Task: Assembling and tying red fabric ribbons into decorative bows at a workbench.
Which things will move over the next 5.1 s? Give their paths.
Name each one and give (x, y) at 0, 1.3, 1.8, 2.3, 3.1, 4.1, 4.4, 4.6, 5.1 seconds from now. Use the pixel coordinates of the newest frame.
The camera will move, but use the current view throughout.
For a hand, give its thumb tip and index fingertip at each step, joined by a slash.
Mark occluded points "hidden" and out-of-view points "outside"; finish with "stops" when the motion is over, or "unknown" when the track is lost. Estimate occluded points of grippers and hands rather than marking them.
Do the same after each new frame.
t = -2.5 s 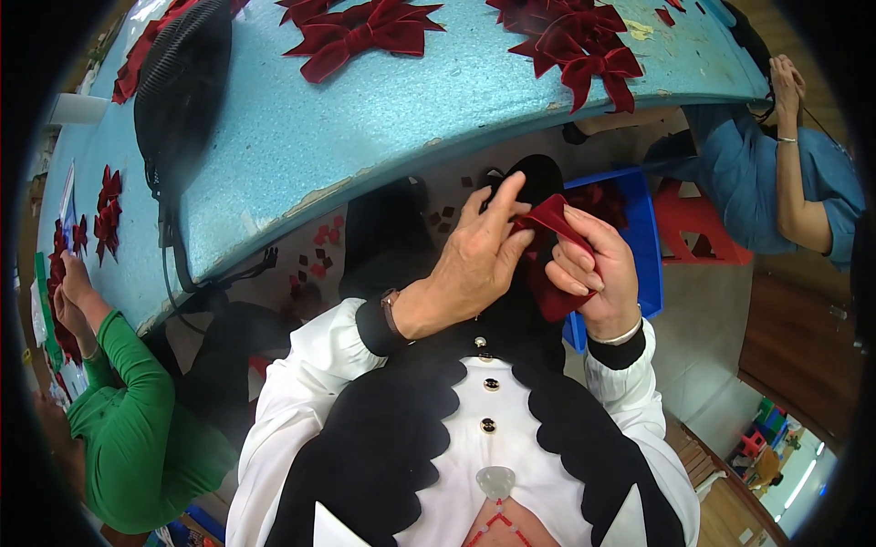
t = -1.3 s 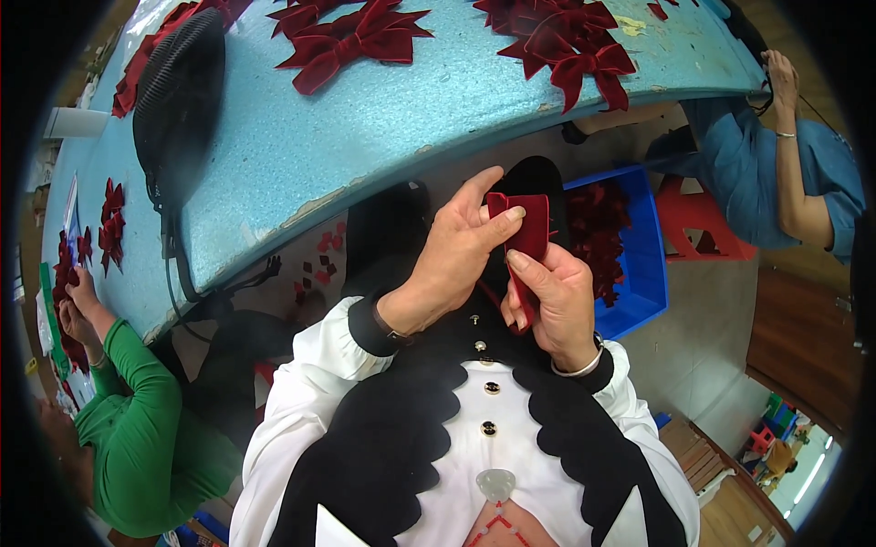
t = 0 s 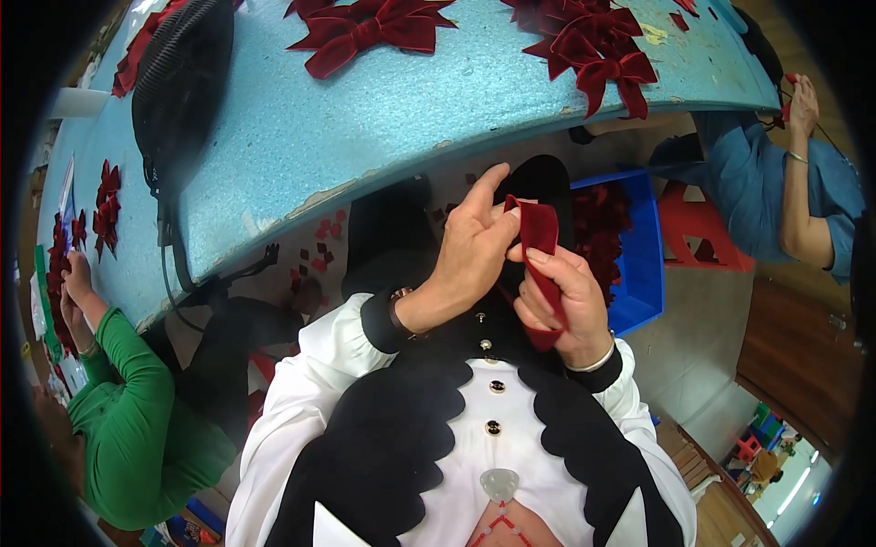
red velvet ribbon: (538, 246) (530, 236) (534, 237) (533, 235) (538, 239) (544, 229) (530, 247) (541, 227) (550, 225)
left hand: (513, 212)/(503, 171) (528, 237)/(512, 189) (527, 234)/(518, 194) (525, 224)/(519, 190) (531, 240)/(511, 184) (533, 234)/(516, 175) (526, 244)/(508, 185) (531, 229)/(510, 171) (538, 231)/(518, 169)
right hand: (540, 251)/(509, 254) (567, 243)/(569, 239) (584, 239)/(573, 245) (563, 251)/(566, 246) (582, 241)/(568, 238) (586, 227)/(568, 225) (567, 234)/(563, 234) (583, 219)/(573, 218) (594, 221)/(585, 221)

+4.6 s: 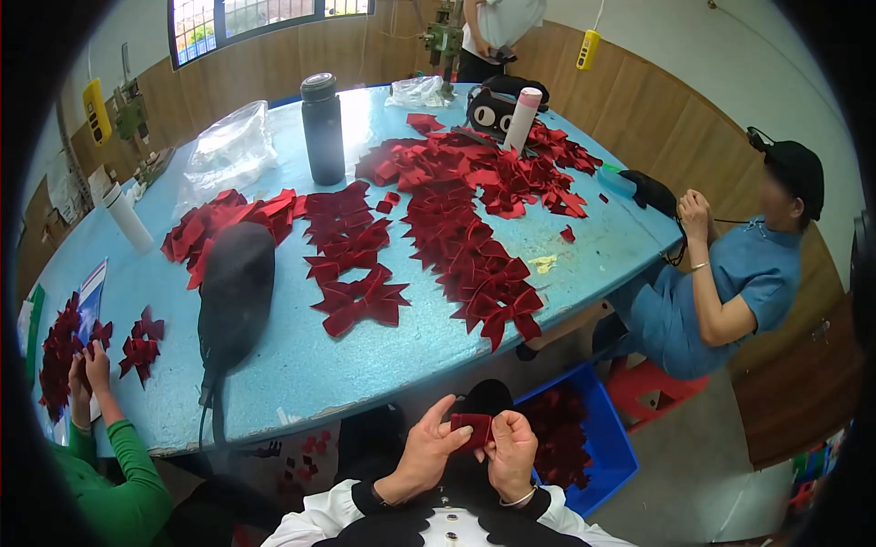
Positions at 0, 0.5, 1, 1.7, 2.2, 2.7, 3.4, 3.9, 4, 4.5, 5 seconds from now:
red velvet ribbon: (474, 429) (477, 426) (483, 430) (479, 442) (475, 441) (479, 425) (502, 410) (501, 428) (500, 430) (504, 435) (511, 438)
left hand: (466, 431)/(451, 398) (467, 430)/(454, 396) (471, 433)/(458, 397) (464, 461)/(446, 412) (455, 462)/(452, 435) (456, 442)/(461, 423) (492, 411)/(492, 383) (490, 422)/(495, 404) (490, 422)/(495, 406) (496, 429)/(500, 414) (499, 431)/(502, 414)
right hand: (499, 417)/(495, 419) (504, 417)/(500, 418) (492, 442)/(467, 461) (494, 418)/(486, 413) (492, 415)/(482, 411) (506, 425)/(491, 420) (543, 431)/(538, 425) (540, 424)/(529, 419) (539, 425)/(528, 422) (525, 428)/(524, 428) (547, 421)/(534, 426)

